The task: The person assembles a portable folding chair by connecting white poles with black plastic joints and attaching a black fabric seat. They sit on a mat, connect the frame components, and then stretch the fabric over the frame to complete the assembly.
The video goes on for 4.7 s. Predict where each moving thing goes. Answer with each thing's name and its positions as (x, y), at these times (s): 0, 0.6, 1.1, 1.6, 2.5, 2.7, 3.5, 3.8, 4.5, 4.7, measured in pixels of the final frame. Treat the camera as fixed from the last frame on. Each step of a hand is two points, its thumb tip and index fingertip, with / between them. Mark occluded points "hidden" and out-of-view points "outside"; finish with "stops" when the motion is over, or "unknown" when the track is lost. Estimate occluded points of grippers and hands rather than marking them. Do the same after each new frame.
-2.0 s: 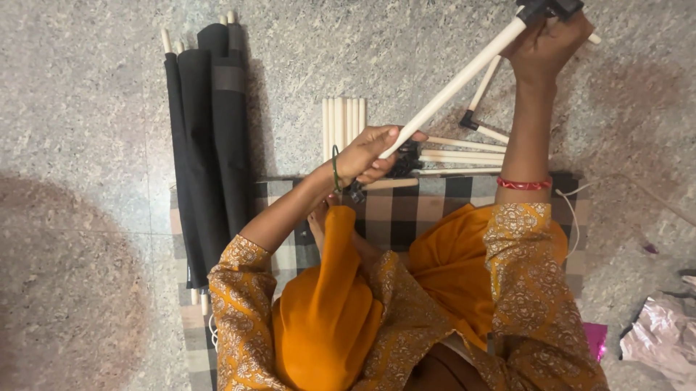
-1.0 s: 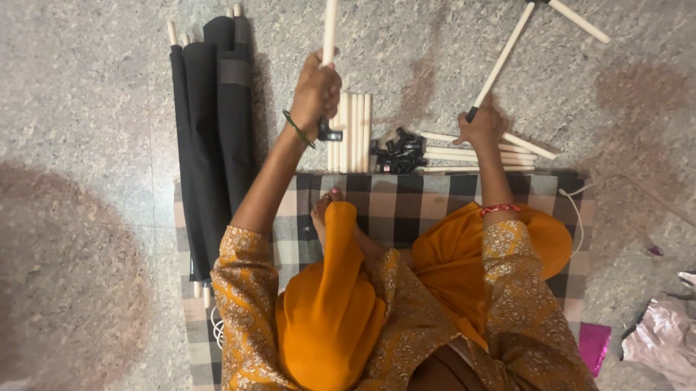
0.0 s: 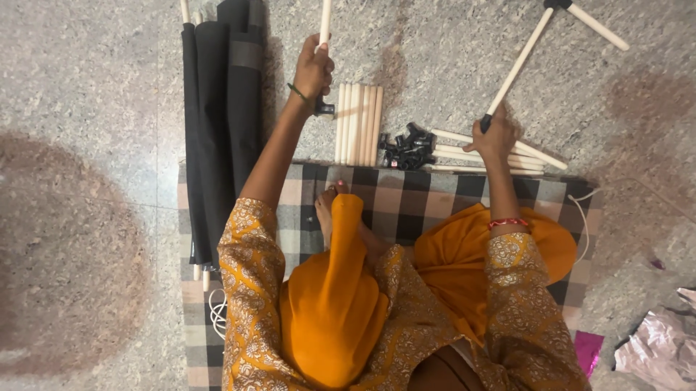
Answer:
white pole frame section with black corner joint: (325, 22) (333, 26) (328, 25) (344, 25) (499, 126) (508, 119) (422, 130) (408, 141) (423, 136) (413, 139)
black plastic corner joint: (324, 108) (329, 107) (328, 106) (331, 112) (411, 170) (411, 166) (368, 79) (380, 88) (324, 77) (367, 124)
short white pole: (350, 112) (346, 107) (341, 116) (352, 130) hidden hidden (380, 133) (383, 137) (394, 125) (384, 130)
left hand: (325, 46)/(331, 39) (331, 46)/(342, 53) (326, 42)/(334, 59) (339, 55)/(348, 66) (420, 192)/(421, 155) (420, 181)/(424, 145) (368, 94)/(362, 70) (372, 95)/(378, 75) (338, 88)/(328, 70) (384, 131)/(366, 111)
right hand: (476, 121)/(503, 101) (478, 118)/(498, 98) (411, 140)/(413, 127) (423, 147)/(424, 135) (534, 126)/(507, 131) (543, 117)/(515, 129) (410, 144)/(396, 140) (403, 153)/(386, 157) (399, 161)/(398, 157) (392, 167)/(397, 163)

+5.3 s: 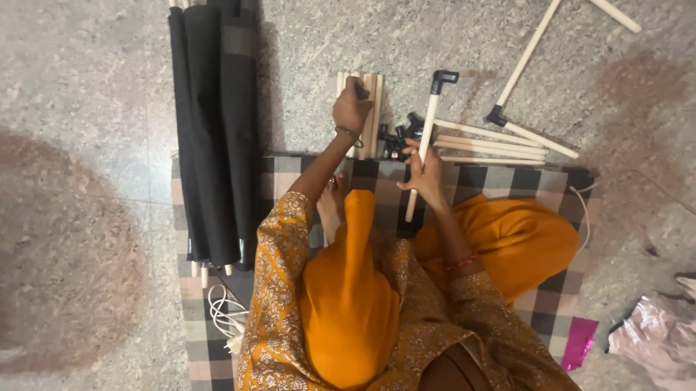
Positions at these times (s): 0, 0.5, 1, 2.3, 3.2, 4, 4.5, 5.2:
white pole frame section with black corner joint: (426, 136) (411, 134) (393, 141) (388, 142) (381, 136) (420, 135) stops
black plastic corner joint: (360, 91) (389, 84) (381, 74) (381, 68) (369, 59) (376, 76) (392, 97) (391, 109)
short white pole: (368, 125) (386, 137) stops
left hand: (371, 101)/(359, 86) (377, 68)/(388, 75) (398, 73)/(392, 79) (401, 69)/(395, 69) (387, 59)/(383, 61) (379, 86)/(383, 71) (396, 115)/(399, 69) (397, 122)/(402, 93)
right hand: (410, 154)/(410, 141) (412, 156)/(403, 161) (403, 161)/(401, 162) (399, 166)/(397, 171) (395, 160)/(395, 171) (416, 159)/(411, 173) stops

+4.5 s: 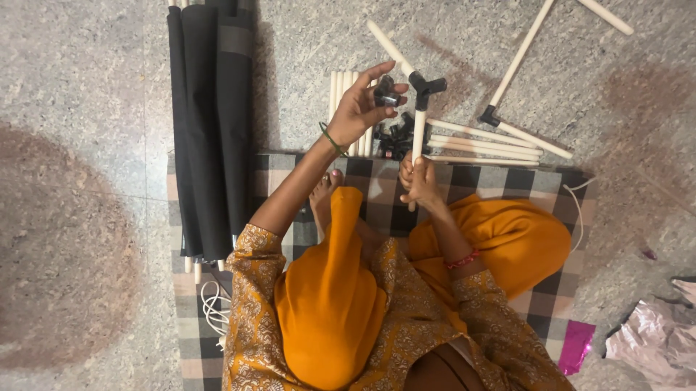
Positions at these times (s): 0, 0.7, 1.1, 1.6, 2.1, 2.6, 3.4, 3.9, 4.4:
white pole frame section with black corner joint: (419, 133) (417, 135) (409, 132) (409, 115) (430, 124) (427, 118) (443, 117) (418, 121) (402, 131)
black plastic corner joint: (386, 93) (385, 106) (390, 118) (403, 135) (401, 150) (398, 139) (402, 137) (381, 107) (380, 92)
left hand: (390, 112)/(392, 66) (392, 119)/(396, 90) (400, 132)/(410, 107) (410, 142)/(422, 128) (409, 154)/(418, 139) (407, 143)/(403, 134) (416, 149)/(415, 134) (401, 109)/(400, 92) (402, 98)/(405, 85)
right hand: (418, 158)/(409, 172) (417, 159)/(409, 173) (411, 159)/(402, 173) (407, 162)/(399, 174) (402, 157)/(406, 151) (392, 163)/(411, 136) (420, 143)/(420, 131) (413, 152)/(409, 136) (407, 161)/(397, 146)

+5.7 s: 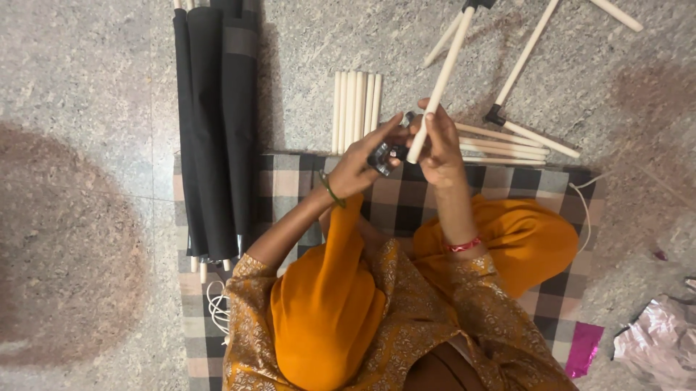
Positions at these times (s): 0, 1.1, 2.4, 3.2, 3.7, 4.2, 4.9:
white pole frame section with black corner joint: (442, 81) (433, 74) (395, 56) (324, 52) (325, 45) (346, 48) (377, 31)
black plastic corner joint: (383, 157) (385, 159) (374, 141) (332, 135) (329, 116) (347, 125) (372, 109)
short white pole: (376, 109) (376, 109) (376, 109) (364, 99) (346, 146) (357, 144) (370, 137)
left hand: (402, 163)/(399, 110) (392, 169)/(387, 122) (376, 130)/(385, 100) (322, 118)/(335, 91) (325, 87)/(335, 78) (348, 92)/(357, 84) (373, 57)/(381, 41)
right hand: (431, 120)/(419, 103) (415, 103)/(407, 92) (407, 121)/(397, 110) (373, 109)/(383, 111) (385, 146)/(387, 135) (393, 143)/(394, 138) (390, 132)/(392, 114)

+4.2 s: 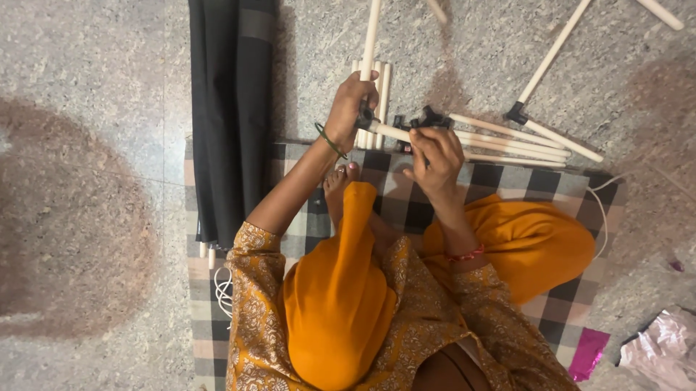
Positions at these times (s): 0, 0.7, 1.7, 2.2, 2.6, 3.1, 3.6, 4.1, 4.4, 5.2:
white pole frame section with black corner joint: (371, 38) (405, 21) (350, 16) (434, 44) (427, 31) (318, 0) (320, 2) outside stops
white pole frame section with two black joints: (554, 51) (554, 51) (554, 51) (554, 51) (554, 51) (554, 51) (554, 51) (554, 51) (591, 42) outside
black plastic corner joint: (365, 117) (393, 102) (304, 94) (314, 119) (320, 119) (302, 73) (320, 74) stops
short white pole: (400, 134) (413, 126) (357, 119) (357, 126) (350, 114) (325, 83) (334, 82) stops
left hand: (370, 83)/(379, 76) (398, 48)/(408, 32) (326, 52)/(343, 49) (355, 87)/(368, 82) (360, 79)/(369, 71) (312, 15)/(323, 16) (317, 19)/(325, 19) (313, 18)/(320, 34) (312, 20)/(318, 36) (315, 18)/(327, 32)
right hand: (412, 138)/(413, 133) (408, 126)/(412, 108) (477, 108)/(483, 86) (531, 21)/outside (500, 40)/outside (550, 68)/(554, 47) (539, 97)/(545, 81) (545, 121)/(576, 98) (528, 118)/(539, 104) (585, 113)/(611, 104)

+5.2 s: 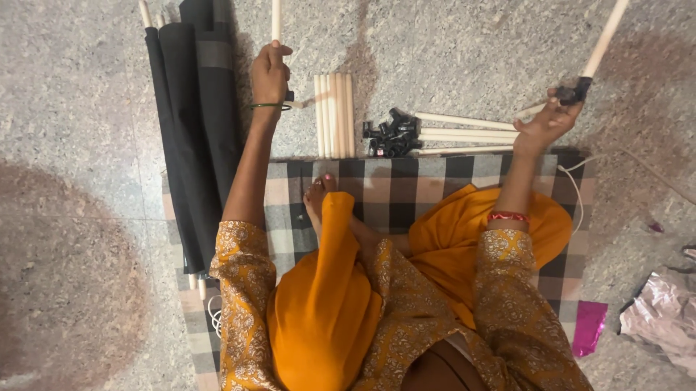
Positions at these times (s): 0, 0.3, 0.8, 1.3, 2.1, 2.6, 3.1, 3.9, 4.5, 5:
white pole frame section with black corner joint: (276, 22) (282, 20) (280, 18) (282, 18) (276, 5) (276, 3) (281, 2) (199, 39) (197, 57) (197, 57)
white pole frame section with two black joints: (606, 37) (590, 39) (609, 38) (601, 37) (583, 29) (585, 30) (583, 28) (573, 29) (458, 46) (393, 52)
black plastic corner joint: (288, 97) (292, 98) (291, 98) (289, 96) (284, 69) (285, 60) (290, 61) (226, 105) (229, 118) (229, 118)
short white pole: (297, 104) (300, 104) (298, 105) (296, 103) (295, 80) (295, 74) (297, 73) (280, 92) (276, 104) (276, 104)
left hand: (275, 43)/(290, 54) (279, 43)/(293, 55) (277, 44)/(291, 55) (280, 47)/(280, 40) (276, 11)/(276, 1) (277, 1)/outside (287, 5)/(278, 1) (217, 68)/(217, 64) (362, 76)/(362, 56) (392, 90)/(412, 78)
right hand: (551, 98)/(573, 86) (540, 97)/(561, 83) (545, 95)/(583, 89) (560, 103)/(579, 93) (545, 103)/(568, 85) (545, 100)/(562, 84) (544, 101)/(565, 85) (536, 100)/(560, 87) (447, 138)/(459, 120) (404, 158)/(415, 148)

